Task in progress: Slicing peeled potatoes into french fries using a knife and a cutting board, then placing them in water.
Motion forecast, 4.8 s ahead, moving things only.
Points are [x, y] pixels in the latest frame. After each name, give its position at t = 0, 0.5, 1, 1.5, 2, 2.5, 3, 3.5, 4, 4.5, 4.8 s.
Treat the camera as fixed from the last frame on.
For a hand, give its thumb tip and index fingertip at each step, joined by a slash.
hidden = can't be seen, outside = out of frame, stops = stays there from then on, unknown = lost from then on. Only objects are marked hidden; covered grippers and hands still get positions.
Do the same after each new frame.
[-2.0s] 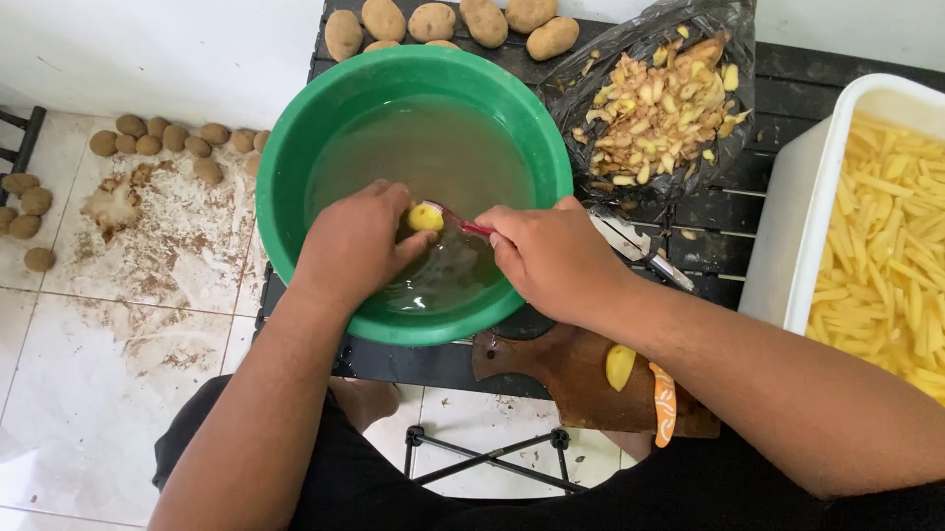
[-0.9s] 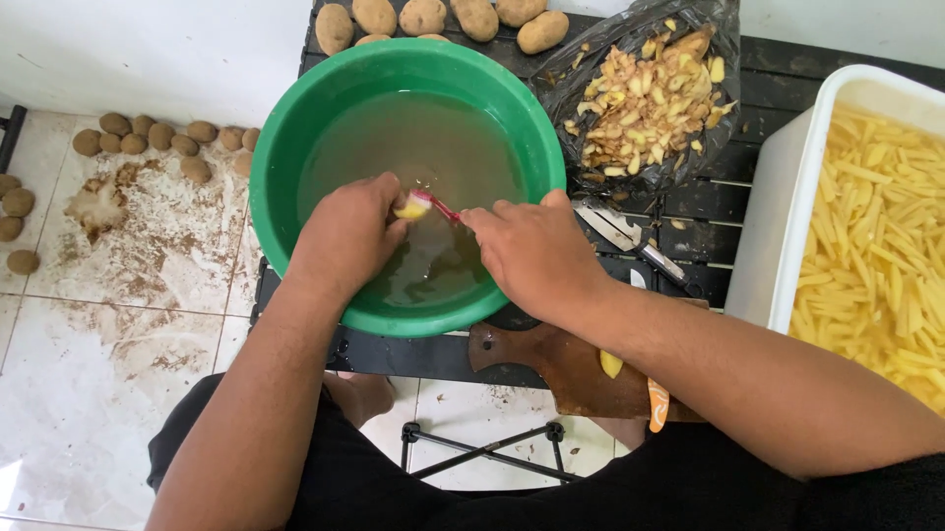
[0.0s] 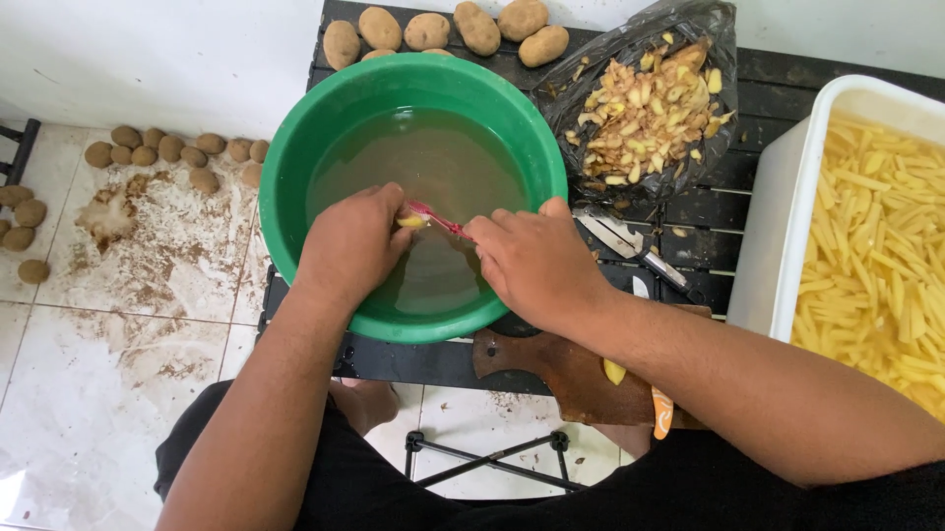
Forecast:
left hand: [406, 230]/[398, 223] [406, 233]/[399, 216] [408, 226]/[397, 202] [407, 223]/[404, 197] [404, 220]/[403, 195] [402, 219]/[403, 189] [403, 215]/[397, 185] [401, 214]/[397, 195] [401, 217]/[395, 206] stops

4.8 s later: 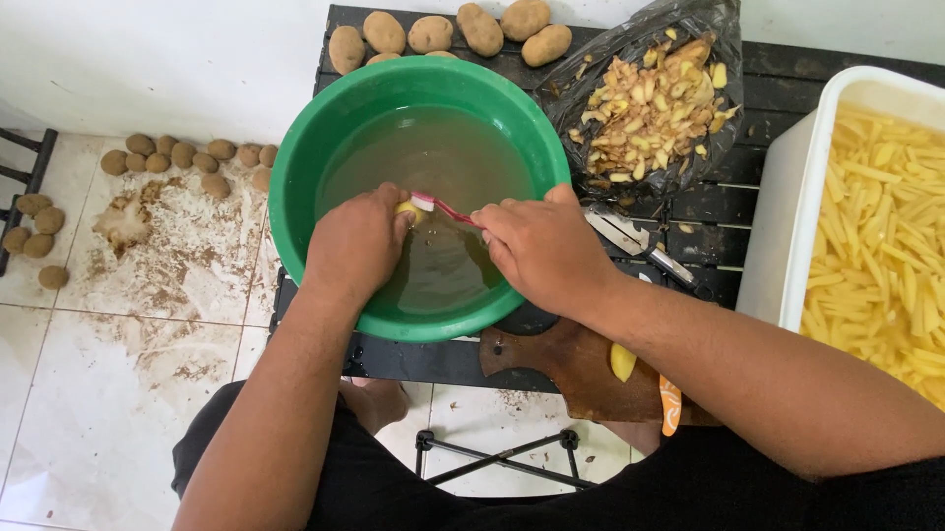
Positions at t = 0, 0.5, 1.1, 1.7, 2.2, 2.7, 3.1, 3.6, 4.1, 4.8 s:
pink toothbrush: [459, 217] [463, 214] [461, 218] [463, 206] [466, 207] [473, 199] [467, 196] [470, 196] [473, 196] [464, 192]
peeled potato half: [409, 211] [408, 211] [409, 219] [408, 204] [407, 198] [403, 193] [393, 187] [396, 188] [406, 187] [408, 170]
left hand: [404, 218]/[398, 204] [407, 220]/[401, 198] [412, 233]/[404, 198] [408, 229]/[396, 196] [413, 218]/[409, 166] [407, 214]/[397, 179] [408, 206]/[388, 176] [411, 206]/[389, 174] [414, 212]/[397, 174] [407, 183]/[403, 155]
right hand: [483, 233]/[494, 242] [487, 229]/[499, 239] [485, 233]/[494, 239] [488, 223]/[491, 230] [489, 220]/[493, 229] [494, 215]/[499, 222] [490, 216]/[496, 222] [493, 214]/[499, 223] [490, 216]/[498, 221] [491, 220]/[480, 218]

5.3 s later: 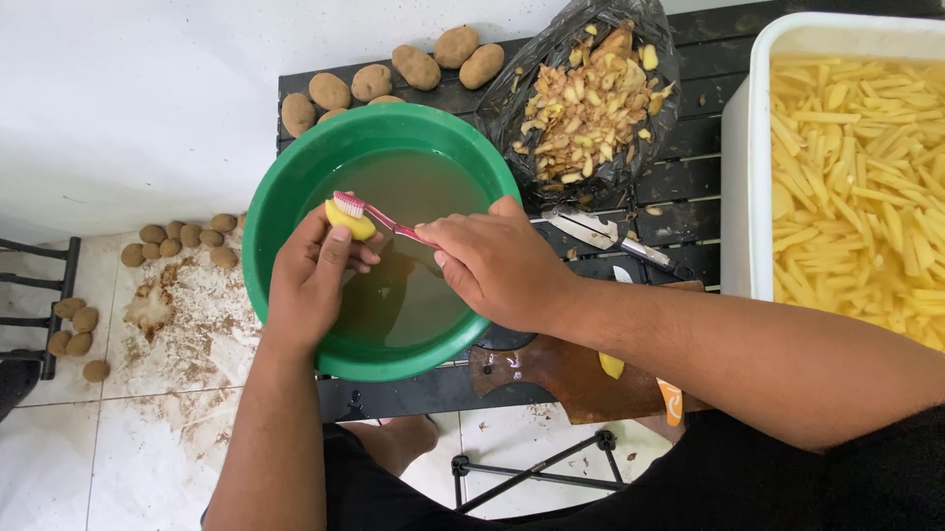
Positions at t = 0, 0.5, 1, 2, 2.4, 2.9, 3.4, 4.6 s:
pink toothbrush: [403, 230] [396, 233] [404, 232] [401, 235] [401, 237] [421, 211] [544, 188] [522, 219]
peeled potato half: [350, 220] [329, 216] [369, 232] [333, 217] [324, 212] [358, 226] [359, 230] [369, 231]
peeled potato half: [611, 364] [611, 364] [611, 364] [611, 364] [611, 364] [611, 364] [611, 364] [467, 285]
left hand: [335, 226]/[353, 202] [325, 223]/[340, 199] [368, 241]/[371, 220] [328, 220]/[340, 207] [321, 218]/[328, 205] [371, 240]/[351, 214] [377, 245]/[355, 225] [385, 255]/[359, 224]
right hand: [436, 253]/[423, 246] [434, 257]/[416, 248] [434, 257]/[424, 249] [434, 261]/[427, 254] [435, 263]/[430, 257] [447, 226]/[448, 224] [577, 206]/[565, 214] [459, 298]/[472, 271]

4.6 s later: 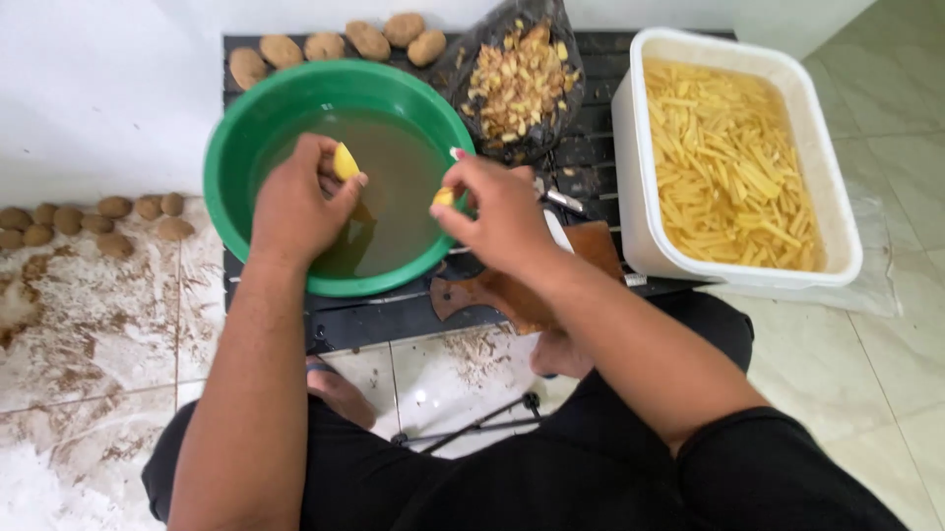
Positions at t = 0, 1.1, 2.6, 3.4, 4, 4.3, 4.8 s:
pink toothbrush: [475, 164] [495, 185] stops
peeled potato half: [345, 162] [541, 275] stops
peeled potato half: [443, 198] [409, 228] stops
orange-handled knife: [560, 236] [605, 263] [627, 290] [623, 288] [600, 284] [606, 288] [610, 292]
left hand: [360, 185]/[335, 155] [551, 291]/[544, 268] [545, 289]/[549, 273] [547, 290]/[552, 274] [548, 291]/[551, 272] [549, 292]/[553, 274] [542, 290]/[558, 255]
right hand: [434, 213]/[446, 187] [594, 289]/[598, 286] [619, 318]/[595, 298] [613, 316]/[590, 298] [596, 309]/[581, 301] [595, 309]/[580, 306] [594, 316]/[586, 315]

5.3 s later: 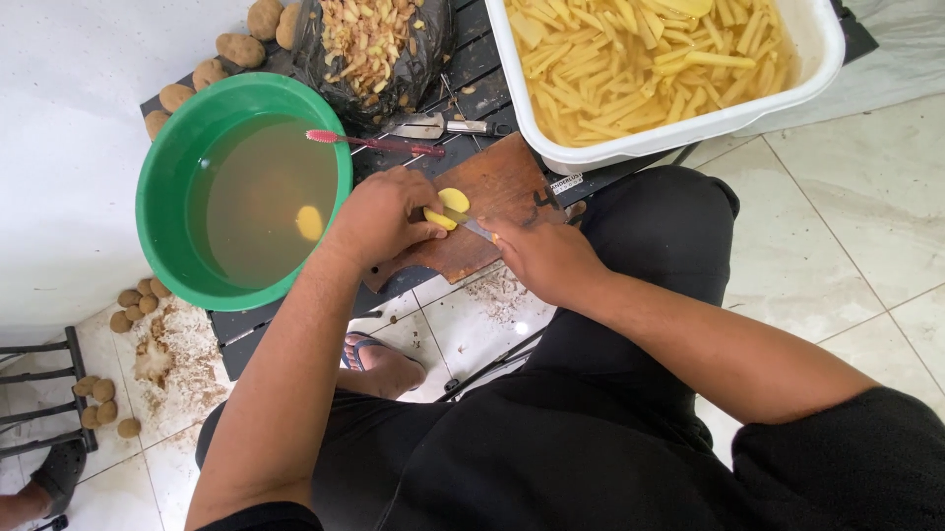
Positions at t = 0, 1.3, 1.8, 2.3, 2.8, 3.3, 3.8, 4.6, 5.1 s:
orange-handled knife: [483, 232] [459, 221] [469, 226] [483, 237] [468, 229] [467, 230] [478, 230] [476, 229] [470, 226]
right hand: [502, 240]/[487, 225] [499, 239]/[496, 240] [491, 240]/[464, 232] [508, 254]/[488, 249] [498, 245]/[488, 243] [492, 244]/[479, 236] [490, 235]/[482, 229] [510, 247]/[506, 239] [509, 243]/[496, 238]

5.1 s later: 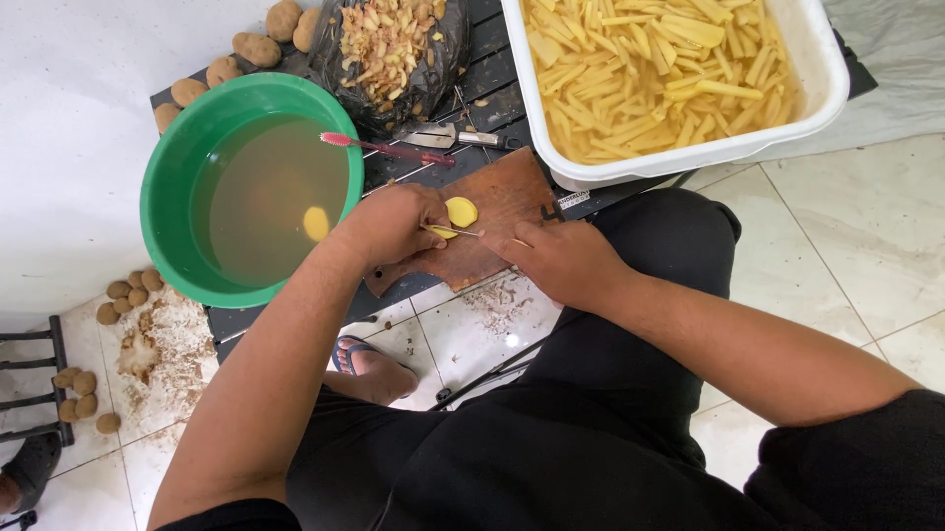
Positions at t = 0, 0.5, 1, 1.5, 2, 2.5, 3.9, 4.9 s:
peeled potato half: [440, 232] [441, 233] [441, 235] [450, 236] [453, 232] [449, 236] [432, 247] [430, 248]
orange-handled knife: [477, 235] [468, 236] [471, 242] [479, 244] [486, 240] [472, 245] [449, 261] [446, 256]
left hand: [442, 245]/[438, 232] [443, 246]/[439, 231] [447, 250]/[439, 233] [449, 249]/[448, 238] [456, 247]/[455, 222] [448, 248]/[443, 233] [429, 259]/[422, 246] [432, 256]/[423, 246]
right hand: [515, 253]/[502, 247] [509, 251]/[494, 249] [494, 256]/[470, 251] [509, 257]/[479, 253] [512, 257]/[481, 247] [494, 268]/[485, 255] [471, 297]/[462, 263] [471, 305]/[459, 260]

